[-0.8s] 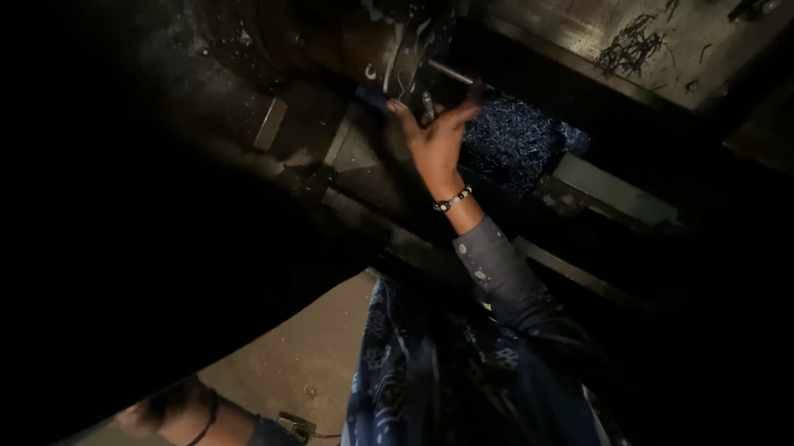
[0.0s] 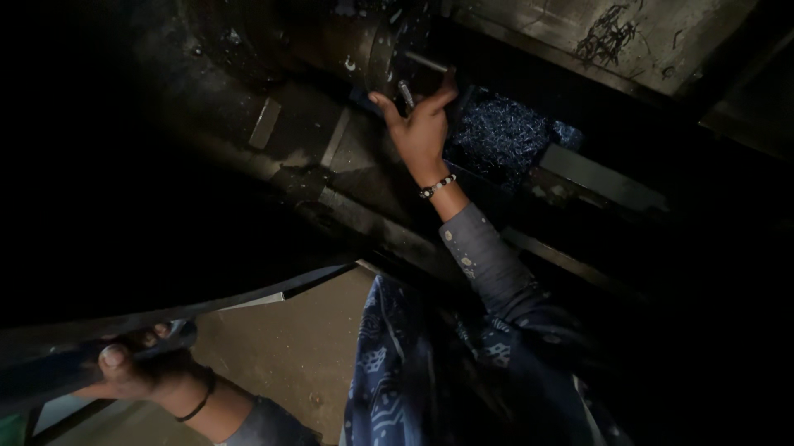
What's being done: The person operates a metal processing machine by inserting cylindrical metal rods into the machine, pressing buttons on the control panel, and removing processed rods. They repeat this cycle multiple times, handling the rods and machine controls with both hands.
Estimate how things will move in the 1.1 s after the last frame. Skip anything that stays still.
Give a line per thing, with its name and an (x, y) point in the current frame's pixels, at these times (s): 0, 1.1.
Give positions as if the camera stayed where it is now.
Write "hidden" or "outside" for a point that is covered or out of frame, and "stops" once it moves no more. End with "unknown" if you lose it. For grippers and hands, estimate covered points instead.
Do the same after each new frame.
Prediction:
dark machine lever handle: (87, 365) (65, 366)

